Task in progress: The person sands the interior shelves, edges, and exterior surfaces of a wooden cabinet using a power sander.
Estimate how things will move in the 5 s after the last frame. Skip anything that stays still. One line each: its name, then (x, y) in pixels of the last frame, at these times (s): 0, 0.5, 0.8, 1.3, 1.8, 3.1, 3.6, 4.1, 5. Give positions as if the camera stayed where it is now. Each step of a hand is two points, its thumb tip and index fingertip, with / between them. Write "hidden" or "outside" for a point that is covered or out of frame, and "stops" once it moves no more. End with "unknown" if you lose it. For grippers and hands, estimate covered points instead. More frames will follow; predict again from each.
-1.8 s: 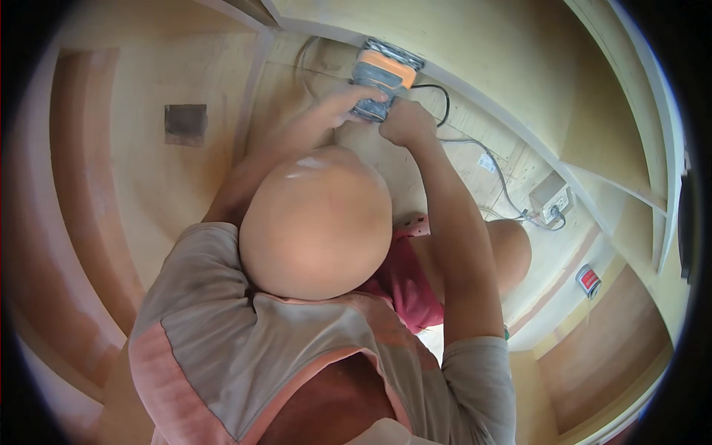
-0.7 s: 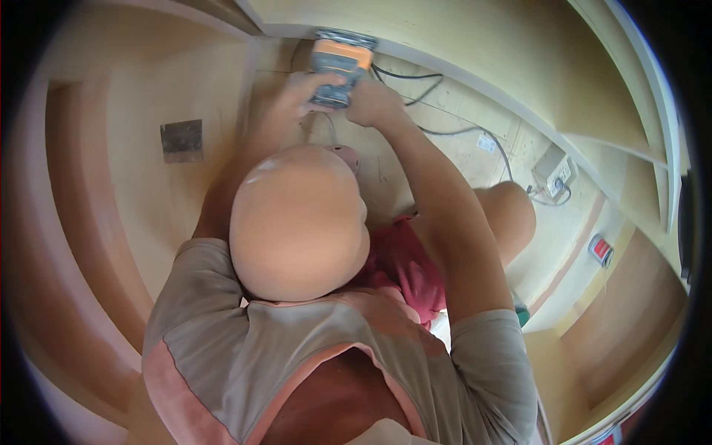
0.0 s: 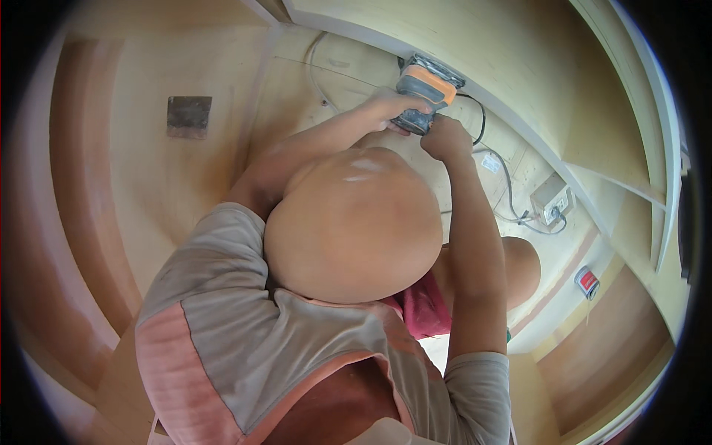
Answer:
gray and orange power sander: (424, 93) (350, 60) (331, 56) (346, 59) (325, 58) (507, 138) (540, 163) (609, 184) (634, 210)
left hand: (429, 110)/(422, 108) (351, 69)/(352, 75) (327, 63)/(334, 68) (345, 70)/(353, 77) (317, 62)/(333, 71) unknown
right hand: (433, 137)/(434, 129) (363, 102)/(368, 100) (339, 96)/(348, 93) (359, 104)/(365, 98) (337, 97)/(346, 91) (479, 140)/(510, 173) (540, 183)/(534, 193) (594, 211)/(582, 224) (629, 243)/(607, 246)

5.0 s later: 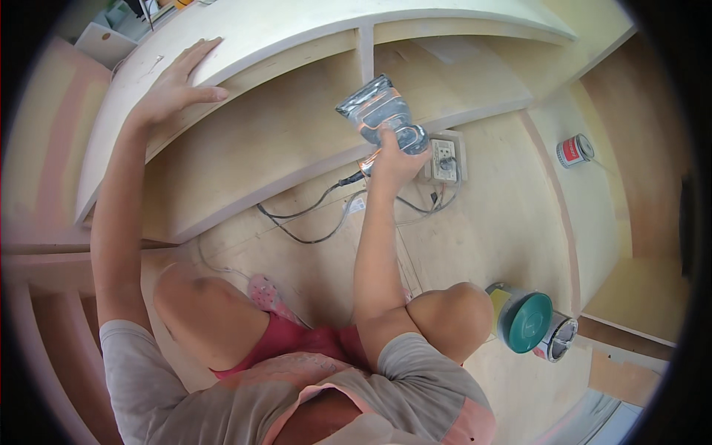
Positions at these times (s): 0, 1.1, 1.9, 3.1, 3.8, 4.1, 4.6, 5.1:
gray and orange power sander: (382, 113) (379, 108) (372, 52) (469, 29) (387, 93) (375, 148) (383, 99) (379, 144)
left hand: (220, 96)/(216, 41) (230, 98)/(218, 43) (224, 98)/(219, 40) (213, 75)/(204, 49) (208, 74)/(200, 47) (206, 68)/(200, 46) (210, 69)/(201, 45) (215, 68)/(205, 45)
right hand: (385, 125)/(423, 135) (368, 124)/(429, 121) (357, 76)/(437, 51) (466, 40)/(523, 46) (378, 117)/(438, 96) (363, 170)/(403, 153) (369, 122)/(431, 105) (367, 166)/(406, 147)

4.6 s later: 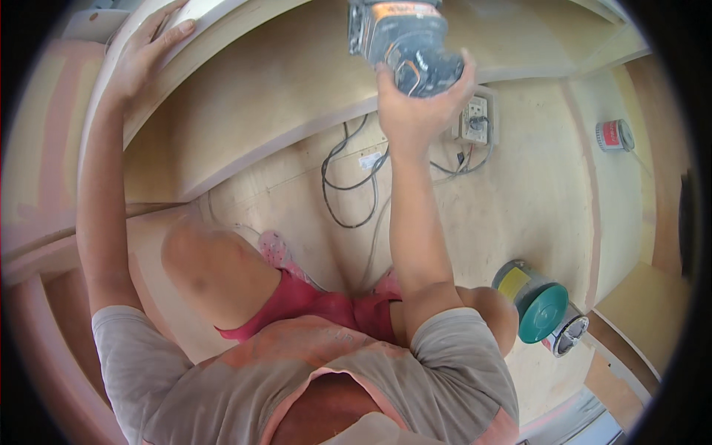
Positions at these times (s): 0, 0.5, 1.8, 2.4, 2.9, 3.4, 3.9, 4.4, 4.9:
gray and orange power sander: (405, 42) (401, 94) (387, 111) (394, 111) (422, 102) (412, 108) (361, 124) (374, 124) (404, 117)
right hand: (387, 68)/(465, 54) (386, 118)/(432, 100) (373, 135)/(413, 121) (381, 129)/(424, 120) (415, 110)/(450, 122) (409, 115)/(435, 124) (355, 139)/(383, 145) (374, 135)/(388, 138) (403, 124)/(410, 127)

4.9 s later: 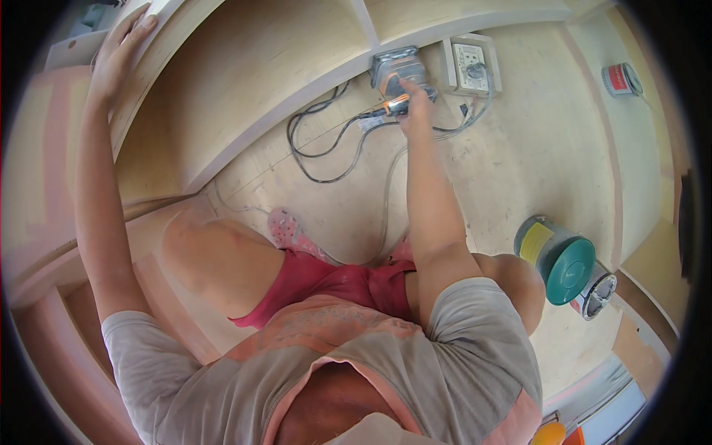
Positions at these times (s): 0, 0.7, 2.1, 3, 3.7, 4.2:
gray and orange power sander: (399, 76) (410, 55) (360, 49) (358, 9) outside outside
left hand: (146, 19)/(148, 6) (136, 28)/(136, 12) (362, 54)/(357, 50) (338, 26)/(328, 10) outside (330, 10)/outside
right hand: (399, 83)/(408, 86) (413, 71)/(441, 72) (343, 86)/(376, 51) (376, 198)/(358, 151) (391, 229)/(370, 192) (377, 229)/(362, 196)

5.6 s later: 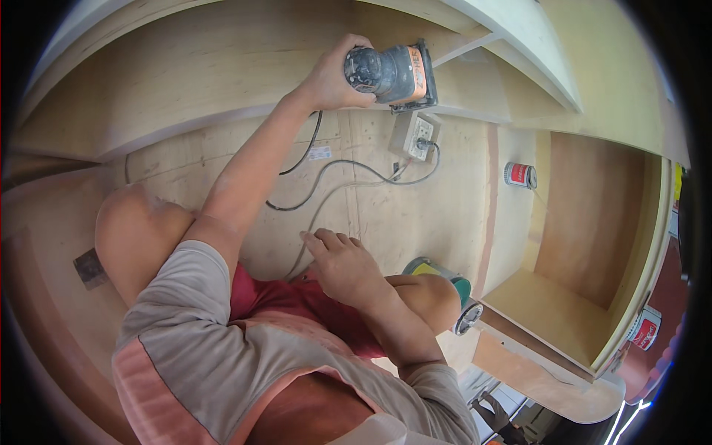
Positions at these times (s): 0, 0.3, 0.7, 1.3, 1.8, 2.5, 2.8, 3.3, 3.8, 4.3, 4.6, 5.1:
gray and orange power sander: (393, 75) (409, 71) (432, 68) (443, 66) (451, 62) (450, 67) (442, 68) (431, 70) (399, 73) (406, 41) (410, 43) (401, 43)
left hand: (372, 98)/(370, 52) (386, 95)/(388, 47) (406, 92)/(406, 40) (418, 91)/(414, 29) (432, 88)/(424, 24) (425, 91)/(416, 29) (417, 94)/(407, 35) (405, 95)/(400, 40) (384, 92)/(367, 47) (389, 44)/(378, 36) (391, 39)/(379, 37) (397, 33)/(385, 36)

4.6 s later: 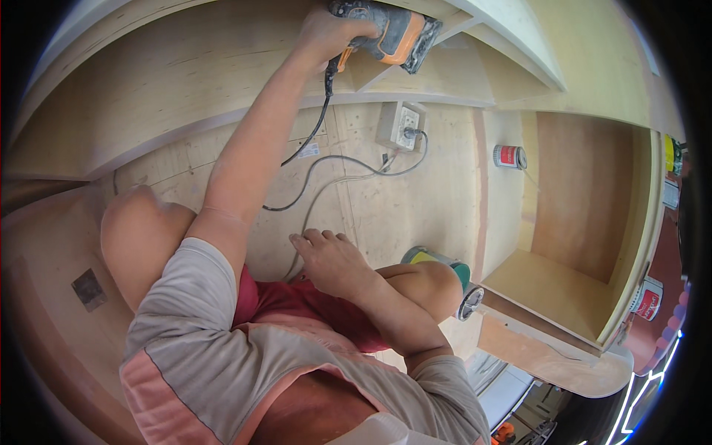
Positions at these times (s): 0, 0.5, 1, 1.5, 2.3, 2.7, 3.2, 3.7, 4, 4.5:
gray and orange power sander: (389, 33) (380, 34) (350, 59) (357, 97) (418, 62) (389, 79) (430, 79) (461, 83) (442, 63) (451, 64)
left hand: (370, 31)/(357, 30) (376, 25)/(363, 29) (341, 50)/(333, 54) (343, 97)/(340, 99) outside outside outside outside outside outside
right hand: (312, 263)/(300, 238) (311, 264)/(297, 239) (312, 266)/(299, 241) (342, 176)/(363, 135) (440, 70)/(430, 68) (405, 86)/(397, 83) (431, 99)/(452, 94) (481, 116)/(476, 76) (468, 97)/(468, 51) (473, 95)/(477, 43)

